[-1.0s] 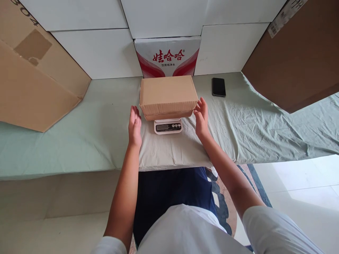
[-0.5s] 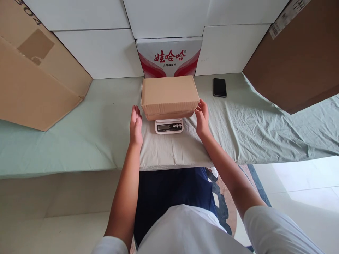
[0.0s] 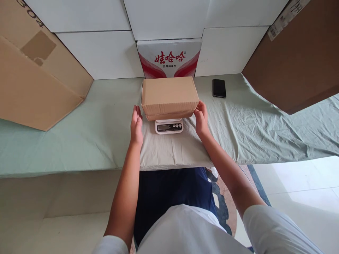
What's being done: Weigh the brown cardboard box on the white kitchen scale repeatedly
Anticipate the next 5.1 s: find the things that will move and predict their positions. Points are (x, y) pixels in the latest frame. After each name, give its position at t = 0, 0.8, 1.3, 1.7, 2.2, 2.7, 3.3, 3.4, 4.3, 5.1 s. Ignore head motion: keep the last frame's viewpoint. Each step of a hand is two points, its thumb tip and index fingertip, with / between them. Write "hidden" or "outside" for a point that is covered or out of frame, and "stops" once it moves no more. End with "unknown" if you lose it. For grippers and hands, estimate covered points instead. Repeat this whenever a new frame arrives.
left hand: (139, 117)/(135, 105) (139, 117)/(136, 105) (140, 116)/(137, 105) (140, 117)/(137, 105) (141, 117)/(139, 105) (141, 116)/(139, 105) (141, 116)/(140, 105) stops

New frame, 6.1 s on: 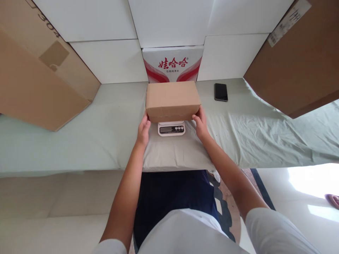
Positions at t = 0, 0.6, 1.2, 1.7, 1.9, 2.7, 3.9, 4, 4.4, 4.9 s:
small brown cardboard box: (173, 102) (173, 85) (170, 86) (171, 88) (171, 88) (171, 88) (171, 88) (171, 88) (171, 88) (172, 75)
left hand: (149, 120)/(149, 108) (146, 104)/(148, 94) (150, 94)/(152, 91) (144, 93)/(147, 91) (138, 93)/(141, 90) (146, 94)/(148, 92) (150, 95)/(156, 94) (150, 95)/(156, 94) (151, 94)/(156, 92) (146, 97)/(149, 88)
right hand: (192, 115)/(192, 105) (191, 102)/(195, 87) (183, 92)/(186, 86) (189, 93)/(191, 87) (192, 93)/(195, 87) (189, 93)/(190, 89) (186, 93)/(187, 89) (185, 93)/(187, 89) (184, 96)/(187, 89) (188, 93)/(194, 74)

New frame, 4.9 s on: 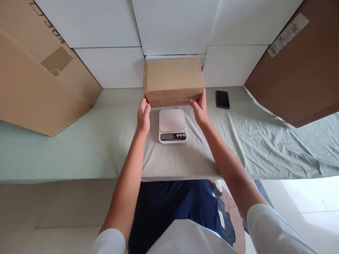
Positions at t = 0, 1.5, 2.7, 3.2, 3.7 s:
small brown cardboard box: (174, 83) (174, 108) stops
left hand: (147, 104)/(150, 94) (137, 124)/(136, 114) (140, 122)/(140, 114) stops
right hand: (190, 100)/(196, 82) (212, 114)/(212, 108) (205, 115)/(204, 108) stops

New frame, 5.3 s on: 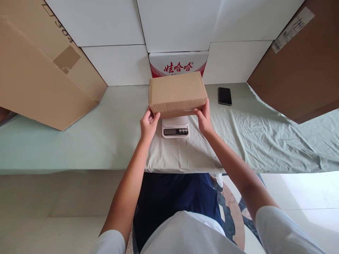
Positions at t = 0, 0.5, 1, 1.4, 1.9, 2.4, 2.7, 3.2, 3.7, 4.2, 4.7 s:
small brown cardboard box: (177, 95) (173, 90) (172, 93) (173, 92) (173, 92) (173, 92) (172, 93) (172, 80) (173, 103) (176, 104) (177, 105)
left hand: (159, 112)/(156, 107) (160, 99)/(155, 93) unknown
right hand: (194, 109)/(197, 96) (189, 94)/(191, 88) (187, 96)/(190, 93) (195, 97)/(198, 93) (193, 97)/(194, 92) (187, 97)/(186, 94) (186, 100)/(186, 95) (188, 96)/(195, 79) (189, 124)/(198, 105) (191, 121)/(198, 104) (192, 121)/(198, 105)

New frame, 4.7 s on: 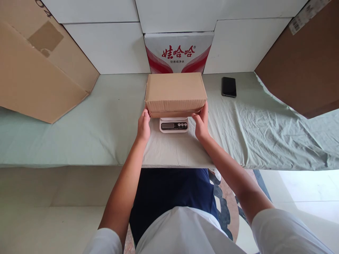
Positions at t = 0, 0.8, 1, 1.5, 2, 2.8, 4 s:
left hand: (145, 110)/(152, 102) (131, 110)/(139, 101) (131, 111)/(140, 101) (132, 111)/(141, 101) (133, 111)/(142, 101) (133, 112)/(142, 101) (136, 113)/(144, 101)
right hand: (193, 114)/(200, 95) (206, 108)/(213, 94) (207, 108)/(213, 95) (209, 107)/(213, 96) (206, 108)/(210, 96) (205, 107)/(208, 96) (205, 107)/(207, 97)

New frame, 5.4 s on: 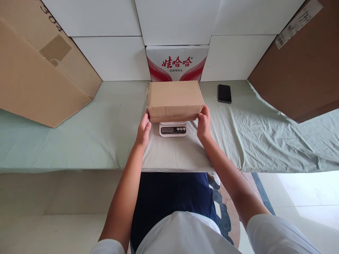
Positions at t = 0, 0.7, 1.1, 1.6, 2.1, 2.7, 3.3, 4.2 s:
small brown cardboard box: (175, 102) (176, 102) (175, 95) (172, 77) (171, 88) stops
left hand: (149, 122)/(150, 107) (156, 125)/(152, 107) (146, 117)/(150, 105) (141, 91)/(150, 88) (143, 93)/(151, 90) (143, 93)/(147, 89) (147, 95)/(152, 90) (147, 95)/(154, 90)
right hand: (199, 113)/(197, 105) (193, 115)/(195, 106) (196, 108)/(197, 99) (190, 88)/(194, 77) (188, 93)/(189, 89) (196, 92)/(199, 87) (192, 94)/(194, 87) (185, 96)/(185, 89)

